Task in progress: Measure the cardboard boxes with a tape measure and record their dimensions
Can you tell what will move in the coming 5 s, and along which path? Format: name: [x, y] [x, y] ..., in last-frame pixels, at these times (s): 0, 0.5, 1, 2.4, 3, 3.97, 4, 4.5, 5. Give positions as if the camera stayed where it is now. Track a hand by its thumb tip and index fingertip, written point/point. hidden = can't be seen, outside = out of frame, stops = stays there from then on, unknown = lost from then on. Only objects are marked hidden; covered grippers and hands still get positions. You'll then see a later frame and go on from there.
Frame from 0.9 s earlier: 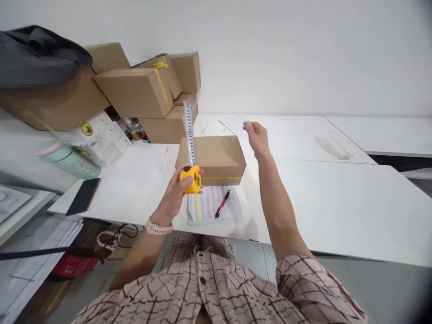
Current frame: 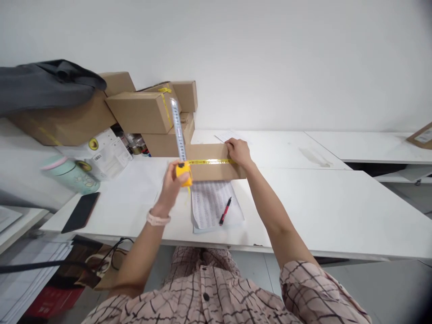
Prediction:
yellow tape measure: [184, 174] [217, 197] [221, 199] [204, 228] [205, 228] [205, 205] [205, 205] [201, 209] [201, 209]
red and black pen: [225, 211] [225, 211] [225, 211] [225, 211] [225, 211] [238, 213] [240, 210] [228, 218] [234, 214]
left hand: [191, 173]/[185, 164] [223, 194]/[218, 189] [227, 199]/[221, 190] [209, 238]/[205, 216] [210, 239]/[202, 211] [208, 219]/[211, 208] [210, 223]/[213, 212] [224, 245]/[224, 228] [224, 246]/[225, 228]
right hand: [230, 143]/[225, 145] [224, 136]/[223, 146] [217, 138]/[223, 145] [228, 165]/[223, 165] [215, 189]/[215, 188] [240, 213]/[234, 205] [240, 213]/[235, 205] [221, 210]/[220, 211] [221, 211]/[226, 216]

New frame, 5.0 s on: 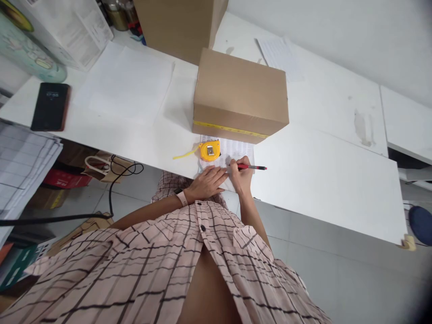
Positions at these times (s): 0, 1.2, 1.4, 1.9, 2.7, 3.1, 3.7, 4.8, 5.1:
yellow tape measure: [210, 150] [210, 150] [210, 150] [210, 150] [210, 150] [210, 150] [210, 150] [211, 150] [218, 155]
red and black pen: [247, 167] [244, 167] [245, 167] [247, 167] [246, 167] [244, 167] [245, 167] [250, 179] [250, 179]
left hand: [224, 190]/[229, 175] [224, 190]/[227, 174] [224, 190]/[227, 174] [224, 190]/[227, 174] [224, 190]/[227, 174] [224, 190]/[227, 174] [225, 190]/[227, 175] [214, 160]/[214, 147] [222, 166]/[223, 147]
right hand: [233, 160]/[237, 167] [232, 162]/[235, 168] [233, 161]/[236, 168] [234, 162]/[237, 168] [235, 161]/[237, 168] [234, 162]/[237, 168] [235, 161]/[237, 167] [254, 167]/[252, 151] [260, 161]/[256, 153]

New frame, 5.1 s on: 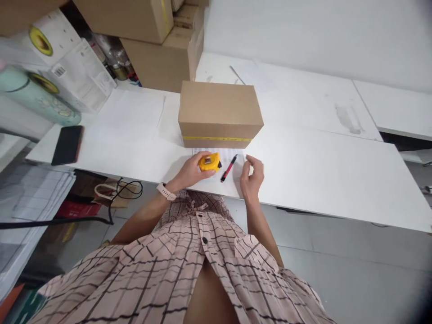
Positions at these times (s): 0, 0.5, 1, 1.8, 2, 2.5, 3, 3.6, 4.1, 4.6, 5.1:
yellow tape measure: [210, 163] [202, 131] [154, 95] [162, 96] [192, 154] [223, 157] [217, 155] [172, 124] [214, 158] [224, 174] [226, 172]
small cardboard box with yellow tape: [219, 114] [219, 114] [219, 114] [219, 114] [219, 114] [219, 114] [219, 114] [217, 115] [218, 105] [218, 102] [217, 100]
left hand: [214, 171]/[212, 155] [200, 132]/[201, 121] unknown
right hand: [247, 161]/[243, 155] [263, 114]/[262, 128] [254, 96]/[258, 103] [252, 89]/[258, 101] [251, 73]/[248, 88] [220, 75]/[222, 86] unknown

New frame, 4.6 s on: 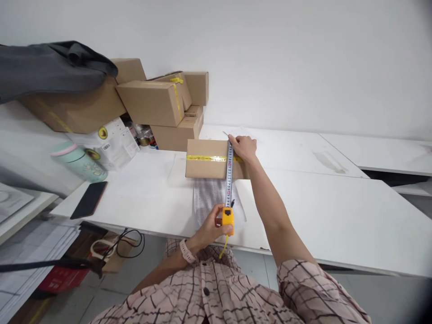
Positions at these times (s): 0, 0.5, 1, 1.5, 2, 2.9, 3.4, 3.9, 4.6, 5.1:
yellow tape measure: [228, 220] [230, 218] [208, 229] [209, 229] [206, 220] [207, 197] stops
red and black pen: [232, 204] [232, 204] [232, 204] [232, 204] [232, 204] [234, 217] [241, 214] [234, 218] stops
left hand: [234, 227]/[228, 209] [237, 227]/[229, 207] [213, 242]/[208, 217] [213, 242]/[209, 217] [209, 234]/[205, 204] [221, 238]/[222, 227] [221, 243]/[222, 229] [223, 245]/[222, 228] stops
right hand: [230, 135]/[232, 148] [230, 133]/[233, 147] [228, 147]/[233, 151] [234, 160]/[228, 159] [222, 175]/[224, 183] [243, 215]/[237, 211] [237, 207]/[235, 212] [222, 214]/[226, 216] [221, 213]/[227, 219] [222, 214]/[227, 220]

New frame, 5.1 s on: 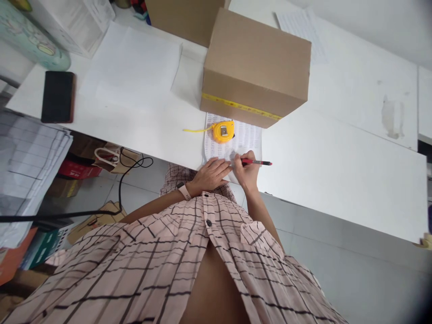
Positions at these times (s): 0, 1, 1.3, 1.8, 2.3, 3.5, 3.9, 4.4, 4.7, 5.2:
yellow tape measure: [223, 131] [223, 131] [223, 131] [223, 131] [223, 131] [226, 132] [242, 137] [205, 12] [174, 18] [182, 17]
left hand: [229, 183]/[231, 167] [229, 182]/[231, 168] [229, 182]/[231, 168] [229, 182]/[230, 167] [229, 182]/[231, 168] [225, 146]/[228, 134] [247, 146]/[248, 123] outside unknown
right hand: [237, 154]/[241, 162] [238, 154]/[242, 162] [238, 154]/[242, 162] [238, 154]/[243, 161] [240, 154]/[244, 161] [259, 153]/[252, 143] [266, 133]/[251, 133] [350, 33]/[334, 65] [317, 50]/[312, 68] [298, 57]/[295, 76]

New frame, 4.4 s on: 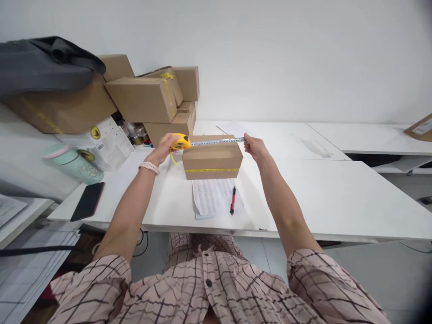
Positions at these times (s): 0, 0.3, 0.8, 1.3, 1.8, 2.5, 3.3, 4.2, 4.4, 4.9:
yellow tape measure: [181, 142] [168, 145] [172, 145] [195, 183] [217, 181] [216, 183] [182, 158] [219, 200] [222, 198] [216, 202]
small cardboard box with yellow tape: [212, 157] [212, 157] [212, 157] [212, 157] [212, 157] [212, 157] [214, 154] [209, 147] stops
right hand: [242, 133]/[245, 143] [239, 138]/[241, 145] [232, 142]/[236, 149] [231, 130]/[231, 138] [213, 132]/[215, 138] [217, 124]/[217, 133] [231, 134]/[233, 140] [218, 124]/[222, 135] stops

